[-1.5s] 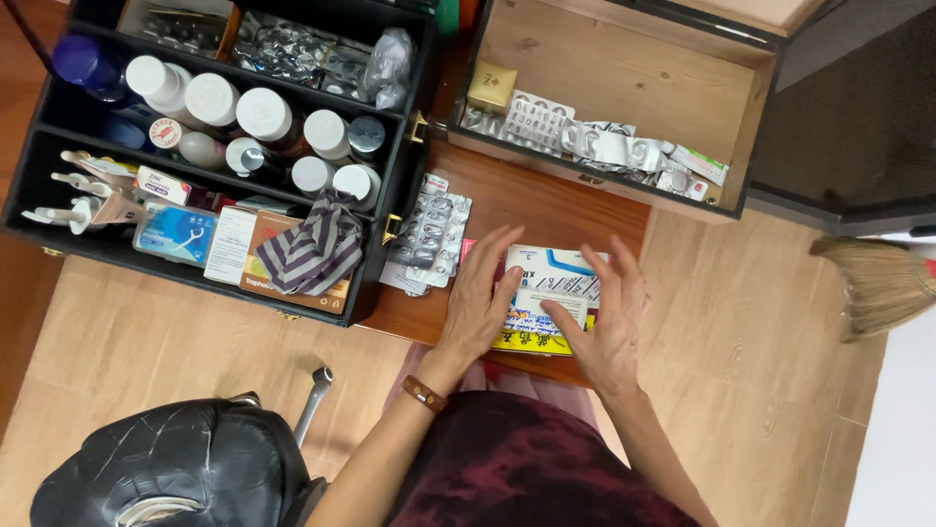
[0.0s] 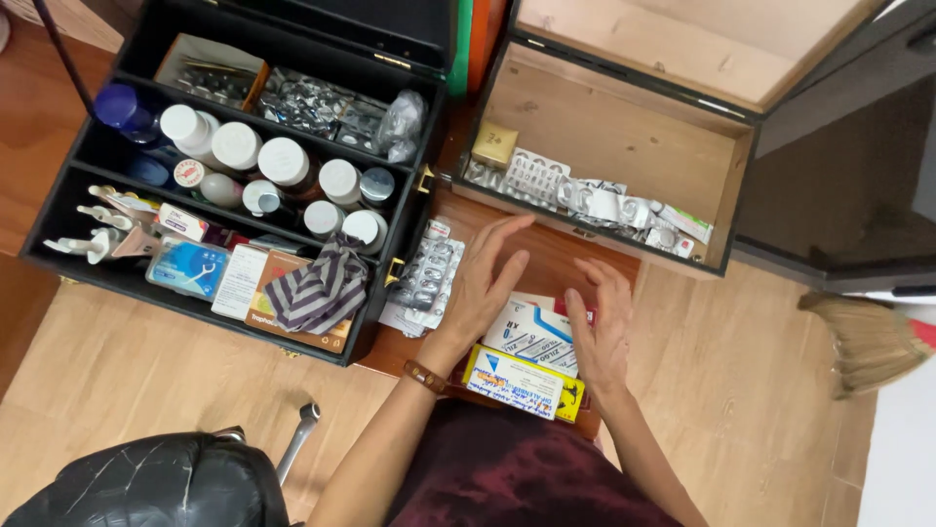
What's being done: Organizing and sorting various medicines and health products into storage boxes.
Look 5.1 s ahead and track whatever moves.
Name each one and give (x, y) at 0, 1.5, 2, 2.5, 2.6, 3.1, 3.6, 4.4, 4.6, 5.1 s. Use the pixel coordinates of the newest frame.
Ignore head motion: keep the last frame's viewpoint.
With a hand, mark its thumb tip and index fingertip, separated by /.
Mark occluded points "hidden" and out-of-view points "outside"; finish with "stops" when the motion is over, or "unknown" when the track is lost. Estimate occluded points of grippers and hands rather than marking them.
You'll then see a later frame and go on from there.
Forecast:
small gold box: (494, 145) (506, 268) (475, 308) (477, 314) stops
large silver blister packs: (526, 177) (526, 177) (526, 177) (526, 177) (526, 177) (526, 177) (526, 177) (510, 156) (519, 139) (569, 234)
left hand: (522, 257)/(525, 220) (512, 296)/(514, 237) (489, 323)/(471, 280) (488, 318)/(473, 286) (499, 309)/(490, 277) (530, 204)/(512, 147) (534, 207)/(514, 148) (536, 204)/(513, 145) (535, 204)/(514, 145) (524, 208)/(514, 151)
right hand: (570, 294)/(580, 262) (561, 270)/(540, 268) (570, 293)/(549, 286) (568, 306)/(550, 297) (572, 305)/(559, 296) (584, 236)/(581, 224) (530, 164)/(540, 126) (519, 172)/(540, 138) (529, 153)/(544, 131) (590, 239)/(603, 218)

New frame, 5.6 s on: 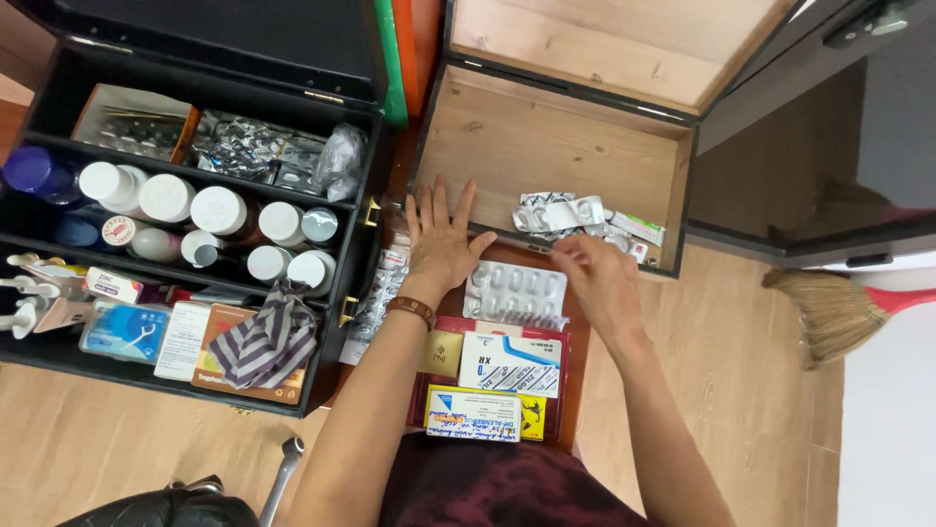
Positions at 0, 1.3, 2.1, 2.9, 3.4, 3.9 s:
bunch of small silver blister packs: (560, 215) (518, 284) stops
bunch of red and silver pill packets: (626, 246) (626, 246) (583, 229) (568, 220) (571, 214) (530, 266)
white and green ointment tube: (636, 227) (636, 227) (594, 218) (560, 190) (531, 195) (531, 195)
right hand: (554, 261)/(559, 246) (521, 279)/(531, 254) (591, 253)/(612, 221) (558, 240)/(563, 215) (558, 239)/(567, 213) (513, 297)/(522, 263)

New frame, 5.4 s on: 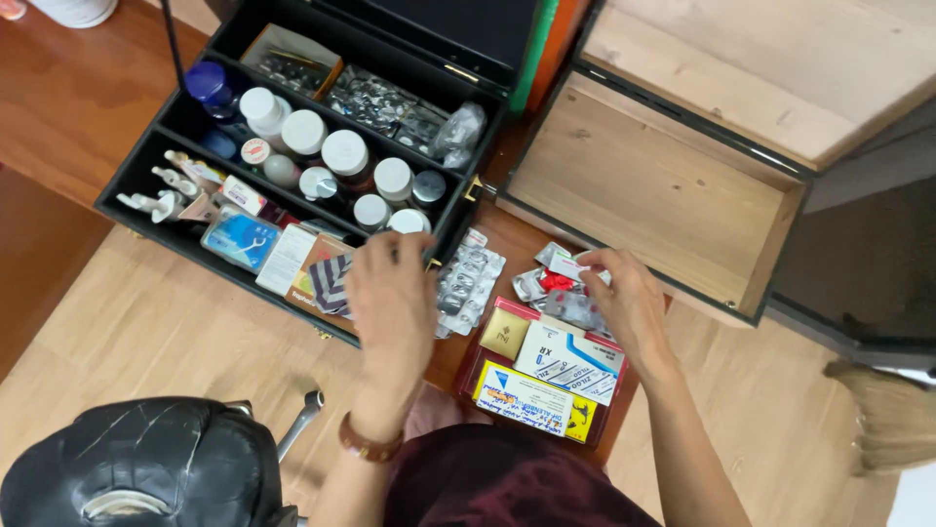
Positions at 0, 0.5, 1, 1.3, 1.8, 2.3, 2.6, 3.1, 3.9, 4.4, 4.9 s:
striped gray cloth: (336, 283) (427, 238) (709, 195) (662, 140) (550, 198) (684, 230) (762, 121) outside (767, 127) (602, 204) (544, 211)
left hand: (430, 274)/(427, 237) (436, 239)/(439, 206) (564, 191)/(565, 144) (564, 194)/(561, 131) (559, 197)/(553, 134) (578, 202)/(567, 134) (583, 197)/(579, 127) (591, 188)/(584, 120) (587, 184)/(583, 115) (584, 195)/(579, 139) (537, 200)/(552, 166)
right hand: (584, 275)/(585, 259) (529, 278)/(529, 250) (718, 215)/(752, 194) (645, 159)/(688, 135) (583, 187)/(579, 178) (694, 236)/(707, 212) (788, 131)/(822, 120) outside (768, 135)/(779, 127) (609, 211)/(618, 199) (554, 196)/(552, 187)

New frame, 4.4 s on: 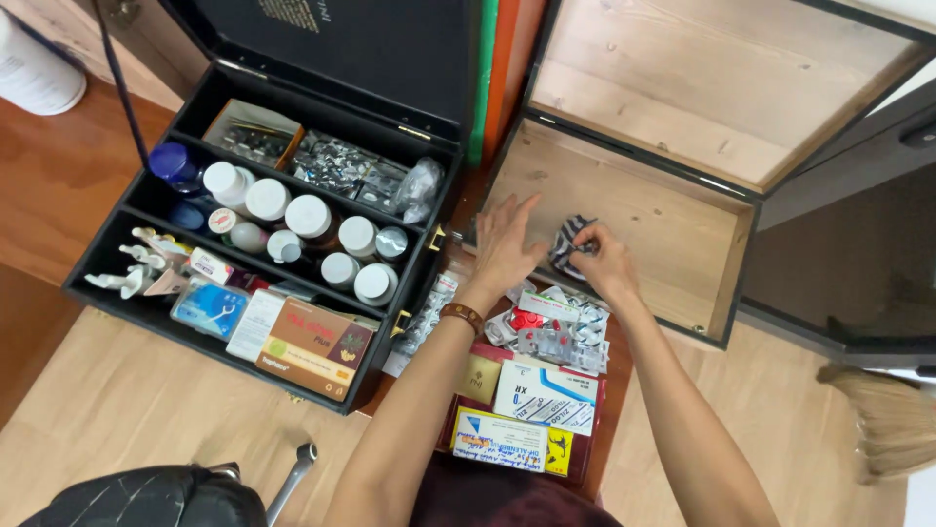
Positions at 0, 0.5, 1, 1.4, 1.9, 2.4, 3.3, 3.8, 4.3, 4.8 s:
white and blue Glumeform box: (547, 397) (547, 397) (547, 397) (547, 397) (547, 397) (534, 390) (562, 319) (515, 295) (479, 279) (502, 275)
white Zilgo sachet strip: (551, 413) (551, 413) (551, 413) (551, 413) (551, 413) (540, 405) (539, 350) (538, 311) (550, 380) (520, 391)
striped gray cloth: (572, 244) (514, 258) (448, 267) (436, 267) stops
left hand: (545, 246)/(534, 193) (490, 265)/(500, 233) (431, 309)/(443, 280) (473, 365)/(481, 343) (450, 498)/(495, 367) (455, 477)/(492, 365) (527, 365)/(498, 267) (513, 303)/(480, 253) (477, 279)/(446, 240) (468, 242)/(478, 222)
right hand: (574, 257)/(582, 244) (511, 254)/(510, 244) (466, 287)/(467, 266) (553, 356)/(552, 338) (534, 445)/(547, 371) (535, 439)/(555, 372) (614, 338)/(583, 317) (542, 335)/(546, 300) (576, 379)/(573, 375) (523, 352)/(547, 280)

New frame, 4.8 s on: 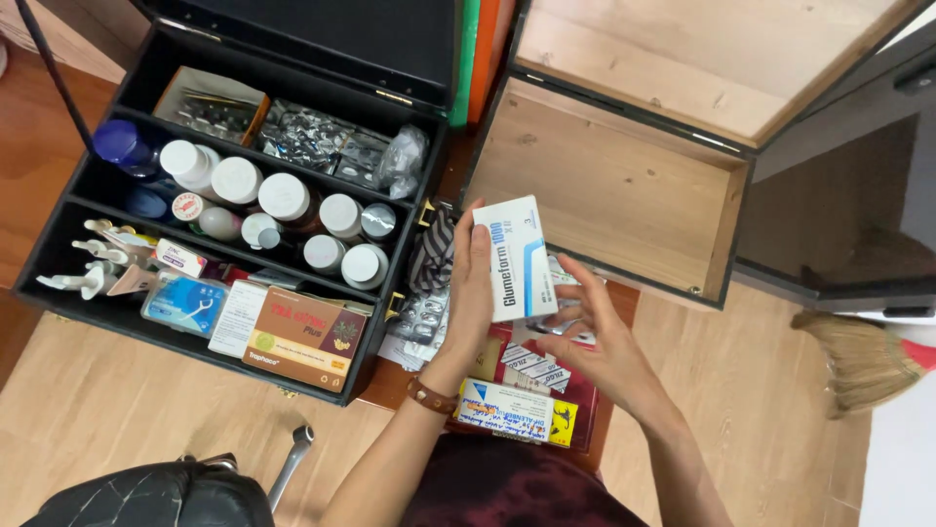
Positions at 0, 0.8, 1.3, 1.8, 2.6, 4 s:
white and blue Glumeform box: (515, 259) (571, 158) (568, 149) (538, 145) (518, 123) (518, 123)
white medicine box with handwriting: (506, 410) (506, 410) (506, 410) (506, 410) (506, 410) (530, 331)
left hand: (479, 227)/(486, 205) (487, 253)/(477, 209) (466, 260)/(463, 222) (460, 289)/(459, 251) (483, 321)/(489, 289) (528, 347)/(519, 293)
right hand: (543, 337)/(563, 263) (561, 186)/(587, 182) (560, 182)/(581, 179) (527, 175)/(554, 165) (535, 326)/(530, 302) (524, 383)/(549, 330)

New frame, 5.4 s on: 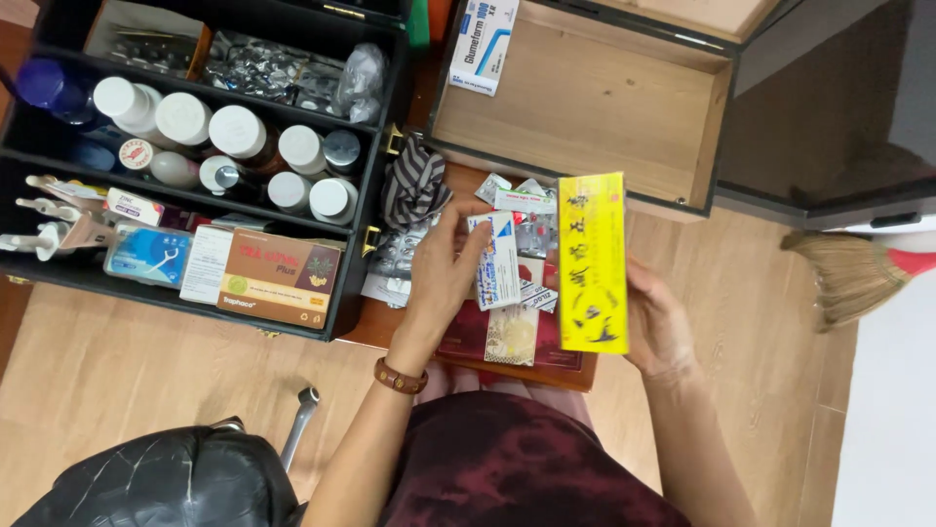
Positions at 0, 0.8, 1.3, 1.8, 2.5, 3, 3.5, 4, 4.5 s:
white and blue Glumeform box: (484, 44) (484, 44) (484, 44) (498, 20) (530, 25) (527, 35) stops
long yellow box: (592, 263) (580, 150) (550, 52) (561, 32) (571, 38) (568, 53) stops
white medicine box with handwriting: (496, 261) (511, 295) (513, 291) (513, 291) (513, 291) (513, 291) (510, 292) (512, 292) (540, 143)
left hand: (487, 225)/(482, 210) (521, 244)/(513, 236) (521, 141)/(521, 107) (511, 81)/(505, 29) (530, 94)/(538, 47) (518, 137)/(531, 97) (467, 258)/(477, 222) (468, 254)/(471, 215) (551, 185)/(524, 146)
right hand: (616, 269)/(583, 239) (595, 147)/(599, 133) (551, 70)/(594, 43) (532, 87)/(572, 37) (546, 92)/(584, 36) (562, 164)/(561, 151) (537, 270)/(496, 241) (541, 300)/(523, 253) (548, 189)/(587, 157)

